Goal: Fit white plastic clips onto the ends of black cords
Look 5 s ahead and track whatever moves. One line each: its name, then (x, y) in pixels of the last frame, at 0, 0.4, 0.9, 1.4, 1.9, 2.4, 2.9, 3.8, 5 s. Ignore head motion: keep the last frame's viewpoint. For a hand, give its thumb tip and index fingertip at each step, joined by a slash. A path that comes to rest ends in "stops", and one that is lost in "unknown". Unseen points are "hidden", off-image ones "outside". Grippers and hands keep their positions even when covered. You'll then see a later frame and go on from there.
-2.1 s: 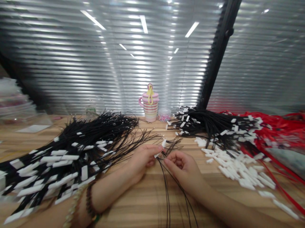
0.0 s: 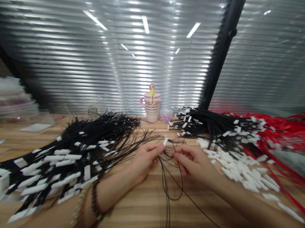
left hand: (165, 147)/(167, 149) (166, 148)/(167, 152) (167, 148)/(167, 153) (167, 149)/(167, 152) (167, 149)/(168, 154) (167, 149)/(168, 153) (167, 149)/(168, 154) (168, 151)/(169, 155) (169, 152)/(169, 155)
right hand: (174, 155)/(174, 161) (178, 160)/(181, 172) (180, 159)/(187, 170) (178, 161)/(185, 171) (178, 163)/(185, 174) (178, 163)/(185, 174) (178, 162)/(184, 172) (176, 161)/(177, 171) (174, 163)/(181, 174)

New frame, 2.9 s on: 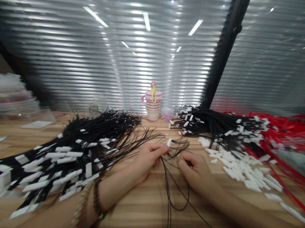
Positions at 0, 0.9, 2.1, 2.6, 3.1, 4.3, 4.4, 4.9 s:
left hand: (169, 147)/(170, 152) (170, 149)/(170, 153) (171, 150)/(170, 154) (171, 150)/(171, 154) (172, 153)/(173, 157) (172, 154)/(173, 159) stops
right hand: (180, 160)/(186, 171) (178, 159)/(178, 169) (176, 161)/(182, 172) (175, 161)/(182, 172) (174, 163)/(181, 174) (177, 159)/(181, 171) (177, 158)/(180, 170) (177, 156)/(178, 162)

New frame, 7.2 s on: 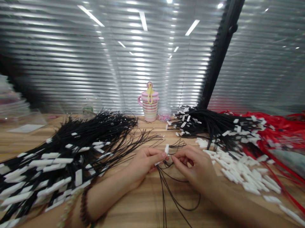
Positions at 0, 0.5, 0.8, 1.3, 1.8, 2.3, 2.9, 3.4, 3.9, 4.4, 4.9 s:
small bunch of black cords with white clips: (167, 158) (167, 158) (168, 159) (169, 163) (169, 160) (161, 144) (176, 160) (167, 154) (167, 154) stops
left hand: (168, 155)/(169, 161) (169, 156)/(170, 162) (170, 157)/(171, 163) (172, 163)/(170, 172) (171, 157)/(171, 161) (160, 138)/(159, 142) (175, 169)/(171, 171) (169, 157)/(167, 161) (169, 156)/(167, 161) (167, 151)/(166, 157) (165, 151)/(165, 155)
right hand: (176, 157)/(175, 161) (176, 159)/(174, 163) (176, 161)/(174, 164) (177, 168)/(173, 168) (176, 161)/(173, 162) (171, 161)/(171, 164) (184, 135)/(174, 136) (161, 176)/(161, 183) (166, 171)/(166, 179) (219, 131)/(213, 130) (206, 123)/(199, 121)

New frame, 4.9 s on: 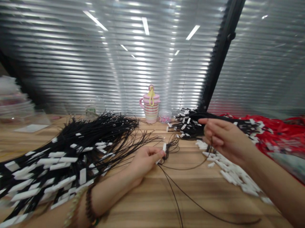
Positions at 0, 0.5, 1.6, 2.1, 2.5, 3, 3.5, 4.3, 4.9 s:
small bunch of black cords with white clips: (166, 153) (166, 154) (168, 154) (169, 157) (169, 157) (161, 145) (175, 159) (164, 150) (160, 148)
left hand: (166, 152)/(166, 156) (167, 152)/(166, 157) (169, 155)/(168, 159) (170, 159)/(169, 163) (170, 160)/(170, 165) (160, 142)/(160, 144) (172, 155)/(171, 160) (165, 152)/(164, 157) (160, 146)/(160, 149)
right hand: (205, 125)/(198, 124) (176, 160)/(177, 170) (175, 157)/(174, 161) (175, 159)/(174, 164) (174, 159)/(173, 165) (176, 154)/(173, 160) (182, 149)/(172, 152) (166, 177)/(166, 175) (174, 169)/(168, 171)

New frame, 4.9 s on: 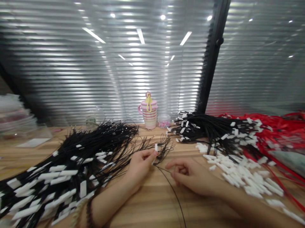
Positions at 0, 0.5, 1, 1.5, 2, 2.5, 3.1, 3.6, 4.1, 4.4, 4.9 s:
small bunch of black cords with white clips: (159, 155) (158, 154) (166, 159) (167, 160) (168, 160) (168, 161) (168, 161) (168, 160) (169, 163) (169, 163) (157, 146)
left hand: (160, 152)/(160, 155) (160, 151)/(160, 153) (166, 158)/(167, 163) (166, 159)/(166, 166) (168, 160)/(168, 166) (168, 159)/(168, 165) (168, 160)/(168, 167) (168, 159)/(167, 167) (169, 162)/(169, 169) (169, 163)/(169, 169) (152, 141)/(153, 143)
right hand: (175, 175)/(169, 177) (223, 119)/(220, 122) (169, 166)/(167, 172) (172, 163)/(171, 169) (173, 163)/(173, 166) (174, 165)/(172, 168) (175, 166)/(173, 169) (175, 166)/(173, 168) (175, 167)/(173, 170) (175, 168)/(172, 170) (173, 158)/(170, 164)

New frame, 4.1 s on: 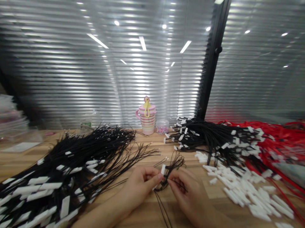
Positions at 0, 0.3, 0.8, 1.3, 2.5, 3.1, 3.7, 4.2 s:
small bunch of black cords with white clips: (165, 175) (166, 176) (154, 155) (169, 167) (162, 164) (159, 163) stops
left hand: (166, 175)/(165, 182) (166, 176)/(166, 183) (148, 150)/(150, 152) (163, 170)/(164, 179) (160, 169)/(158, 178) (158, 165)/(158, 172) (160, 166)/(159, 174) (159, 163)/(159, 172)
right hand: (172, 180)/(170, 184) (172, 182)/(169, 184) (171, 170)/(167, 176) (167, 156)/(158, 162) (170, 204)/(159, 197) (215, 130)/(207, 130) (161, 173)/(162, 180) (164, 170)/(164, 173)

